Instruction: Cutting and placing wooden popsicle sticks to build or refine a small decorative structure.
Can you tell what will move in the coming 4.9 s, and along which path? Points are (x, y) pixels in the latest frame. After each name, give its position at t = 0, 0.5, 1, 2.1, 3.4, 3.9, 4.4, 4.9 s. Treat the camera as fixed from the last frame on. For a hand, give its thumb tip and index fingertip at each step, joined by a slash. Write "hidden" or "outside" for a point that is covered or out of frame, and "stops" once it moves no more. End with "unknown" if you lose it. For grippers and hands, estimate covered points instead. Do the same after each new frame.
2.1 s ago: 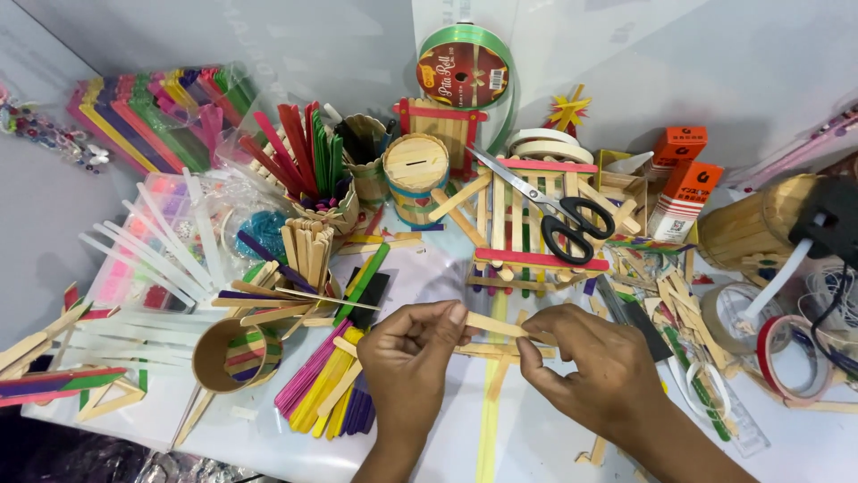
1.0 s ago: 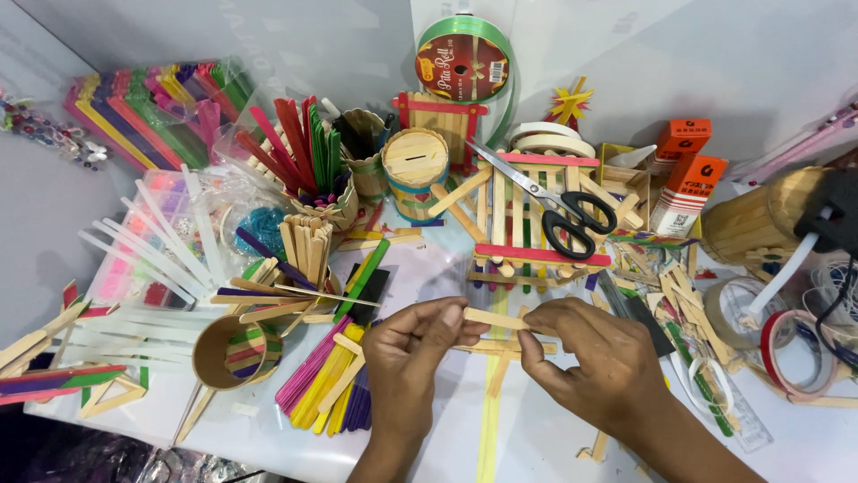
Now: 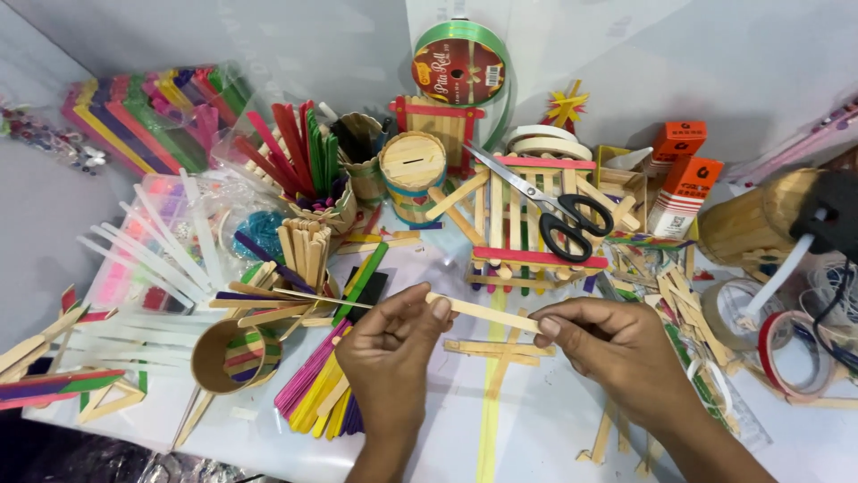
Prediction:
black-handled scissors: (550, 207) (550, 207) (550, 207) (550, 207) (599, 259) (634, 366) stops
plain wooden popsicle stick: (485, 314) (485, 312) (487, 312) (477, 310) (491, 363) (533, 391) (528, 394) (527, 393)
left hand: (448, 305)/(428, 284) (442, 305)/(418, 281) (443, 306)/(422, 280) (462, 301)/(462, 289) (502, 353)/(495, 352) (550, 380)/(549, 377) stops
right hand: (549, 324)/(533, 323) (549, 331)/(532, 317) (551, 329)/(534, 317) (530, 337)/(514, 358) (630, 290)/(582, 247) (657, 436)/(587, 367) stops

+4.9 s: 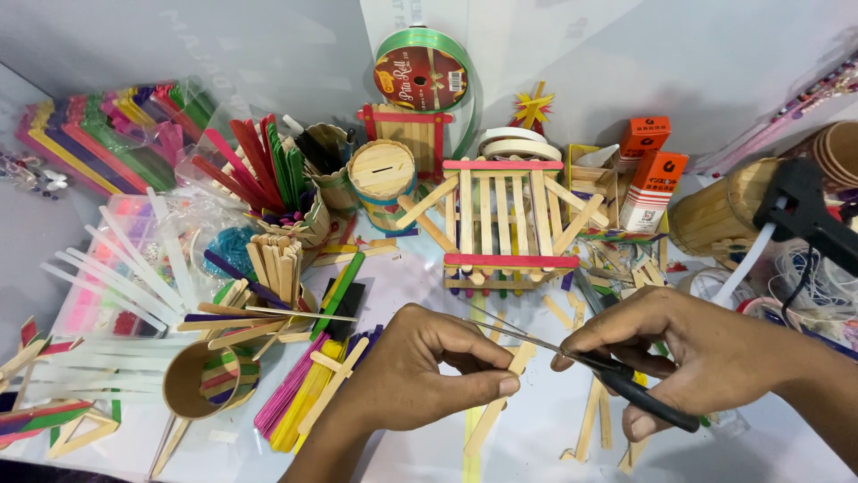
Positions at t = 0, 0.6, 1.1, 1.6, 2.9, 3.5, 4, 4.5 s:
black-handled scissors: (598, 366) (597, 360) (599, 354) (570, 328) (580, 320) (565, 387) stops
plain wooden popsicle stick: (499, 397) (501, 395) (500, 399) (489, 327) (493, 350) (501, 357) stops
left hand: (516, 382)/(519, 374) (516, 378)/(515, 375) (519, 382)/(518, 384) (480, 317)/(481, 316) (492, 345)/(492, 372) (504, 354)/(513, 373) (507, 357)/(520, 371) (508, 359)/(524, 374)
right hand: (624, 433)/(558, 371) (609, 411)/(556, 366) (614, 405)/(564, 357) (541, 379)/(539, 319) (557, 363)/(550, 294) (561, 434)/(532, 385) stops

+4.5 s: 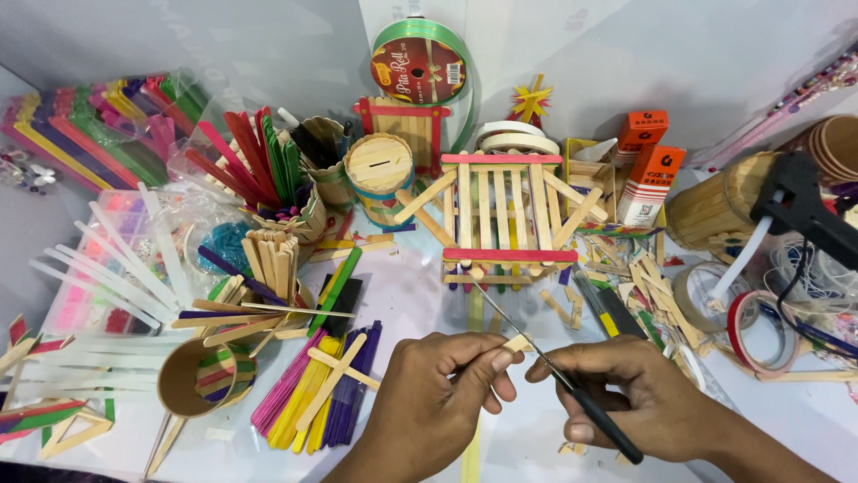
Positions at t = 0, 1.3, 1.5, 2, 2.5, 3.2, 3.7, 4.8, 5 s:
black-handled scissors: (563, 380) (605, 209) (560, 189) (514, 191) (523, 195) stops
plain wooden popsicle stick: (499, 354) (486, 336) (471, 327) (473, 331) (491, 327) (550, 348) (537, 351) (491, 365) (494, 361)
plain wooden popsicle stick: hidden hidden hidden hidden hidden (459, 314) (470, 381) hidden hidden
left hand: (506, 354)/(522, 369) (488, 340)/(505, 338) (470, 331)/(490, 323) (476, 333)/(480, 319) (494, 339)/(489, 312) (456, 322)/(450, 298) (468, 330)/(464, 308) (497, 347)/(506, 350) (478, 340)/(484, 329)
right hand: (558, 431)/(530, 380) (595, 256)/(606, 182) (567, 220)/(557, 167) (541, 221)/(534, 197) (507, 339)/(510, 334) (587, 320)/(597, 327) (555, 317)/(559, 315) (492, 430)/(497, 305) (494, 421)/(500, 294)

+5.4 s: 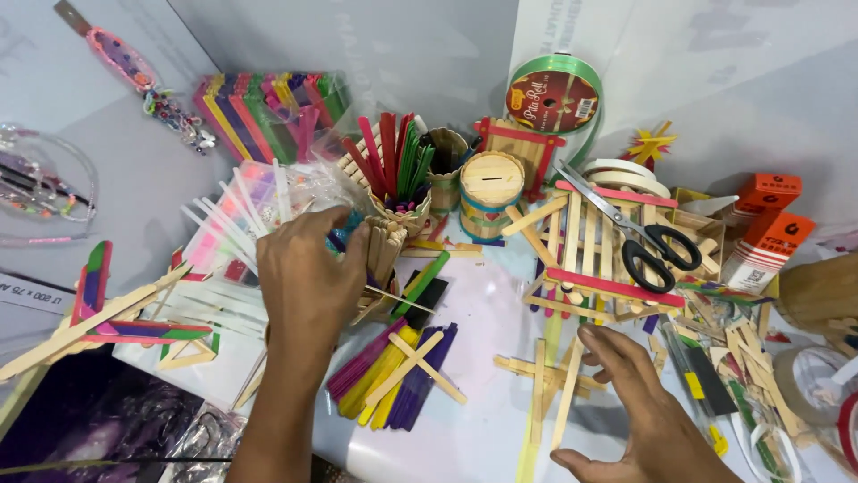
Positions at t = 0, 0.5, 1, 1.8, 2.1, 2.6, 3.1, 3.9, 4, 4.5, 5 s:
plain wooden popsicle stick: (568, 390) (567, 393) (565, 395) (563, 395) (563, 394) (563, 394) (563, 394) (566, 405) (566, 402) (574, 393) (599, 360)
plain wooden popsicle stick: hidden hidden hidden hidden hidden hidden (353, 244) (553, 383) (560, 406) (572, 396) (596, 355)
left hand: (364, 227)/(351, 215) (373, 229)/(363, 226) (356, 229)/(350, 223) (391, 250)/(384, 247) (395, 246)/(375, 229) (374, 240)/(359, 212) (334, 225)/(334, 197) (553, 355)/(563, 286) (570, 366)/(582, 296) (591, 361)/(589, 302) (596, 344)/(594, 311)
right hand: (557, 454)/(582, 328) (560, 452)/(582, 327) (558, 451)/(578, 327) (556, 450)/(573, 328) (555, 450)/(571, 328) (555, 451)/(573, 327) (554, 451)/(573, 325) (555, 472)/(591, 346) (552, 468)/(593, 355) (558, 458)/(602, 346) (595, 390)/(600, 371)

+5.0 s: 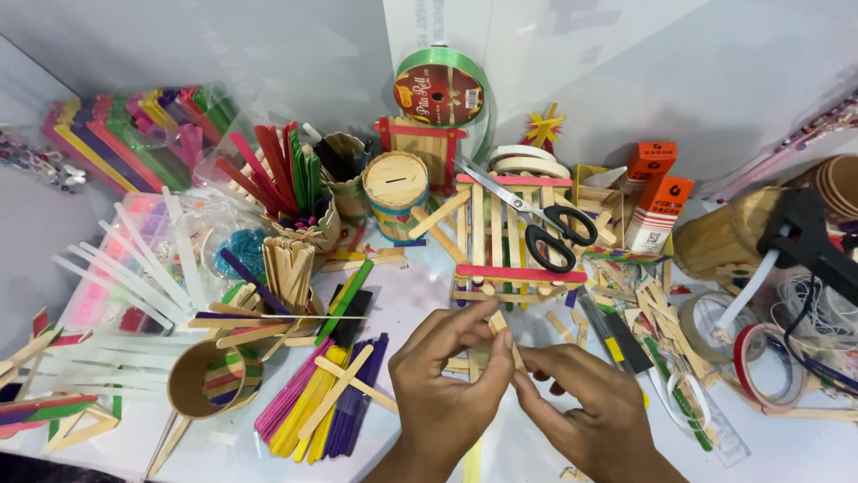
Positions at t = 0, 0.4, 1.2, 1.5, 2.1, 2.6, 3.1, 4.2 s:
plain wooden popsicle stick: (509, 346) (513, 351) (509, 348) (505, 340) (507, 345) (510, 346) (517, 354) (529, 357)
plain wooden popsicle stick: (507, 341) (511, 346) (505, 344) (501, 338) (503, 343) (505, 344) (513, 352) (534, 355)
left hand: (502, 331)/(494, 299) (515, 347)/(508, 328) (501, 336)/(501, 322) (488, 329)/(490, 321) (490, 343)/(491, 321) (486, 339)/(491, 326) (502, 357)/(499, 340) (523, 364)/(523, 389)
right hand: (514, 375)/(515, 356) (517, 378)/(518, 356) (520, 377)/(516, 358) (527, 372)/(524, 341) (537, 370)/(540, 340) (541, 372)/(541, 339) (562, 361)/(550, 347) (539, 357)/(542, 323)

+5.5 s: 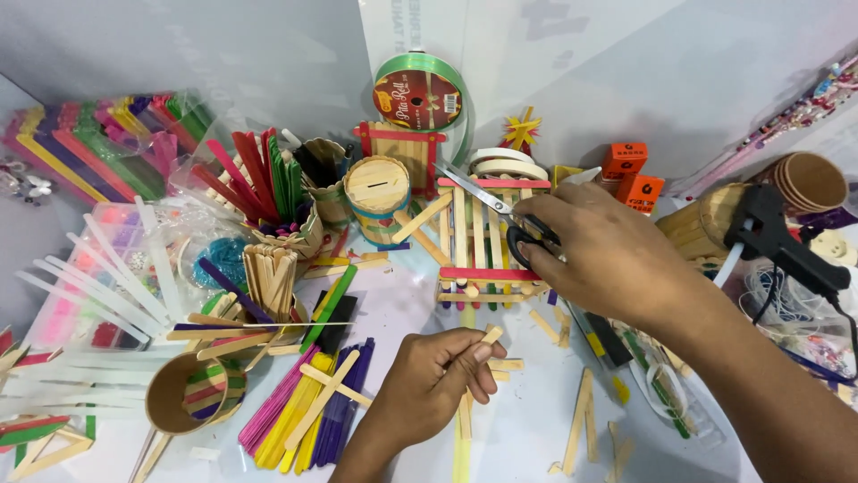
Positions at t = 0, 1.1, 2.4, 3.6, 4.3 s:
black-handled scissors: (515, 217) (563, 390) (551, 390) (545, 381) (564, 342)
plain wooden popsicle stick: (483, 343) (486, 362) (489, 368) (485, 367) (484, 360)
plain wooden popsicle stick: (488, 339) (491, 358) (495, 362) (491, 362) (489, 354)
left hand: (487, 348)/(505, 356) (489, 370)/(513, 363) (493, 374)/(519, 375) (490, 369)/(520, 372) (485, 368)/(512, 361)
right hand: (523, 247)/(519, 214) (573, 445)/(533, 388) (563, 436)/(520, 387) (561, 433)/(527, 360) (568, 388)/(548, 322)

